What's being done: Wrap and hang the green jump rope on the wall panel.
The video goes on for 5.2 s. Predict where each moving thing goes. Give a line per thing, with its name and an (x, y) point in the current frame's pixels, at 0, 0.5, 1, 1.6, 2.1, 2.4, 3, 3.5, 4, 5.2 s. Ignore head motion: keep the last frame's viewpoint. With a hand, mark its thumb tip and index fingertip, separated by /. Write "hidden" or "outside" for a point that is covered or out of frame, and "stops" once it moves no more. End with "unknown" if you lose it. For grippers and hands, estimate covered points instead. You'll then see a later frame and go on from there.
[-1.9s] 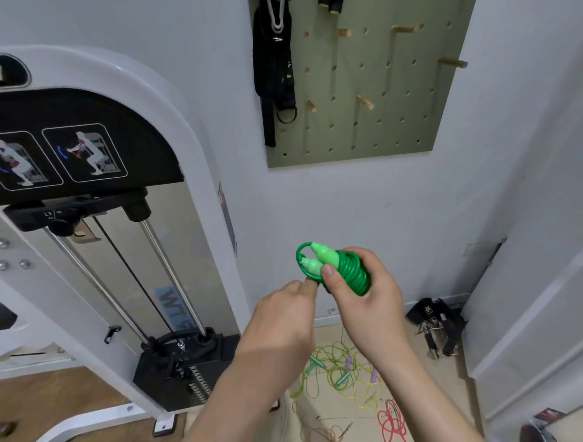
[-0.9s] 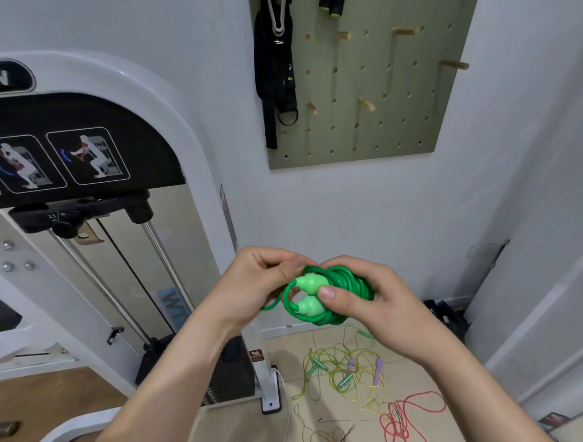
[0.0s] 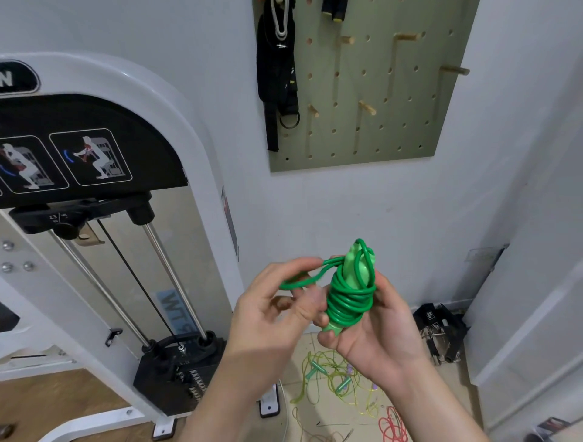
green jump rope: (351, 290) (354, 300) (344, 307) (323, 314) (320, 301) (329, 298) (335, 326) (301, 397) (319, 341) (427, 348)
left hand: (323, 290)/(319, 261) (350, 325)/(351, 297) (338, 307)/(331, 269) (304, 281)/(308, 268) (301, 293)/(309, 277) (308, 303)/(295, 313) (331, 348)/(308, 356) (308, 293)/(308, 323) (309, 297)/(281, 307) (424, 258)/(413, 277)
right hand: (360, 271)/(327, 284) (344, 275)/(313, 279) (333, 279)/(292, 304) (320, 287)/(287, 306) (307, 293)/(302, 279) (313, 297)/(316, 284) (315, 325)/(322, 315) (292, 362)/(296, 356) (292, 334)/(307, 349) (400, 295)/(418, 313)

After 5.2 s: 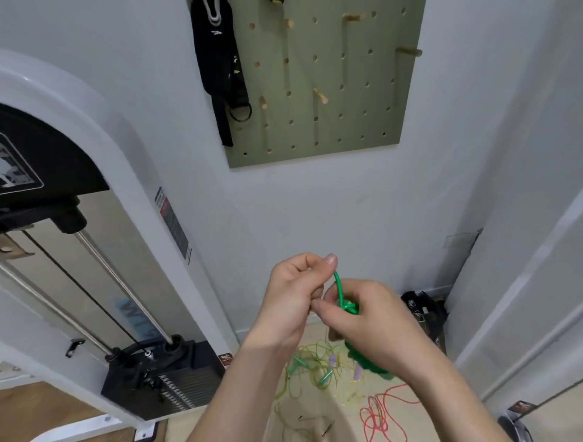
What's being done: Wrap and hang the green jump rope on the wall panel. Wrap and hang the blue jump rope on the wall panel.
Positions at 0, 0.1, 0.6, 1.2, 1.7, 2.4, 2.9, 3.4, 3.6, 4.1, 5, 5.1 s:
green jump rope: (357, 351) (357, 296) (385, 211) (297, 62) (294, 75) (286, 80) (290, 74) stops
blue-handled jump rope with tan cord: (310, 428) (310, 428) (310, 428) (310, 428) (310, 428) (310, 428) (310, 428) (310, 428) (310, 428) (310, 428) outside outside
left hand: (336, 259)/(322, 281) (342, 244)/(331, 265) (358, 133)/(372, 134) outside (278, 14)/(280, 8) (270, 39)/(283, 20) (271, 50)/(281, 39) (325, 154)/(328, 168) (348, 232)/(359, 234) (344, 405)/(359, 402) outside outside
right hand: (311, 301)/(331, 319) (334, 288)/(358, 300) (382, 150)/(381, 159) outside/(292, 7) (293, 26)/(289, 32) (287, 60)/(278, 36) (291, 68)/(282, 49) (341, 142)/(334, 144) (371, 224)/(363, 224) (412, 410)/(402, 394) outside outside

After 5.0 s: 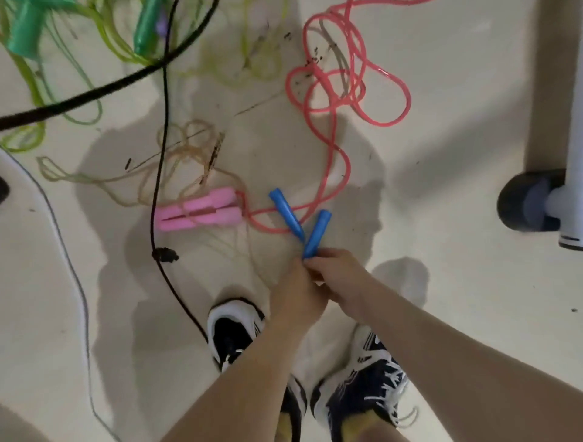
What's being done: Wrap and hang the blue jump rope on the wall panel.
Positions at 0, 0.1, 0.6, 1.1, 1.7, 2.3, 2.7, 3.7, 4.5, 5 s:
left hand: (322, 280)/(315, 268) (324, 279)/(326, 279) unknown

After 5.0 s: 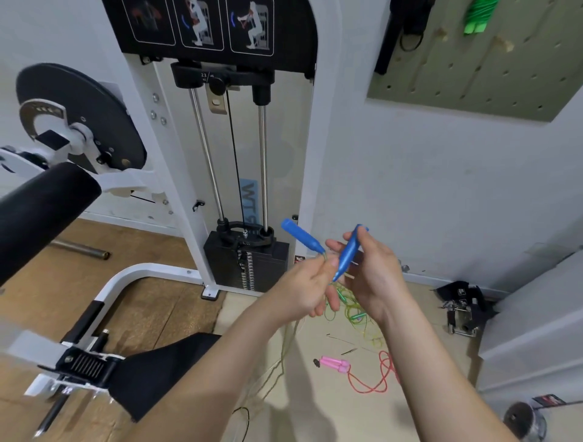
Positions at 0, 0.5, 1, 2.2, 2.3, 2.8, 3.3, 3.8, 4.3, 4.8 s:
blue-handled jump rope with tan cord: (335, 251) (347, 282) (360, 270) (387, 249) (391, 250) (407, 234) (377, 222) (386, 253) (415, 222) (404, 240)
left hand: (338, 253)/(345, 273) (360, 299)/(320, 305) (363, 229)/(329, 261) (370, 223)/(368, 223) (373, 219)/(374, 220) (371, 244)/(385, 214) (388, 248)/(415, 240) (401, 241)/(402, 225) (383, 222)/(401, 234) (382, 249)/(376, 248)
right hand: (354, 228)/(338, 240) (343, 240)/(352, 235) (332, 280)/(332, 246) (370, 261)/(379, 269) (364, 262)/(386, 273) (385, 260)/(392, 251) (381, 254)/(391, 250) (376, 253)/(384, 249) (400, 228)/(411, 247) (394, 245)/(413, 247)

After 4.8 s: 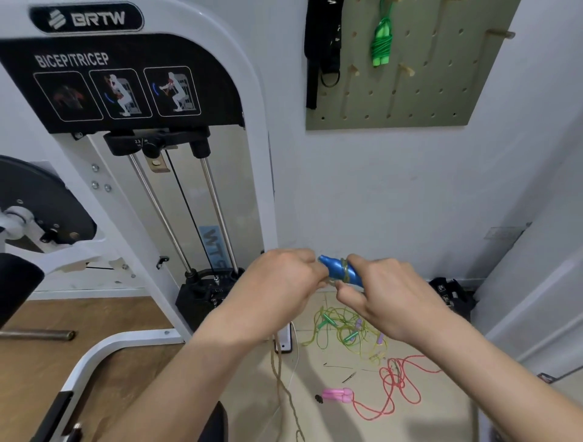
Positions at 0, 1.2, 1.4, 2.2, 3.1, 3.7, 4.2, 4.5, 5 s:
blue-handled jump rope with tan cord: (342, 271) (343, 276) (362, 254) (338, 305) (356, 237) (339, 267) (343, 301) (330, 283) (407, 160)
left hand: (324, 284)/(318, 284) (337, 268)/(345, 274) (339, 270)/(343, 296) (349, 284)/(347, 287) (344, 256)/(357, 277) (344, 269)/(334, 270) (352, 276)/(347, 282) (345, 253)/(342, 274) (296, 326)/(287, 360)
right hand: (334, 278)/(353, 275) (332, 304)/(348, 313) (347, 284)/(359, 290) (353, 315)/(367, 305) (377, 219)/(358, 242) (345, 230)/(354, 249) (329, 248)/(348, 284) (320, 249)/(330, 277) (434, 139)/(404, 172)

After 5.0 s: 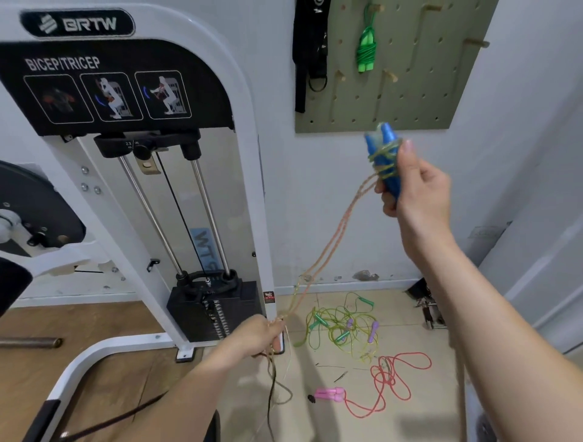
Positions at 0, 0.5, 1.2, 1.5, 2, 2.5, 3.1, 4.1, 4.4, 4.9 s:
blue-handled jump rope with tan cord: (386, 159) (335, 248) (345, 232) (350, 234) (338, 247) (332, 276) (342, 236) (356, 241) (337, 272) (334, 319)
left hand: (285, 321)/(278, 354) (264, 172)/(286, 195) (337, 252)/(345, 256) (330, 245)/(332, 257) (320, 272)/(319, 269) (341, 270)/(338, 256) (336, 218)/(337, 246) (315, 331)/(321, 321) (311, 328)/(320, 323) (350, 285)/(345, 287)
right hand: (408, 140)/(382, 170) (337, 237)/(340, 262) (351, 210)/(332, 238) (367, 219)/(343, 237) (353, 218)/(355, 240) (331, 234)/(350, 260) (353, 197)/(365, 229) (379, 234)/(376, 244) (364, 240)/(364, 267) (332, 255)/(350, 291)

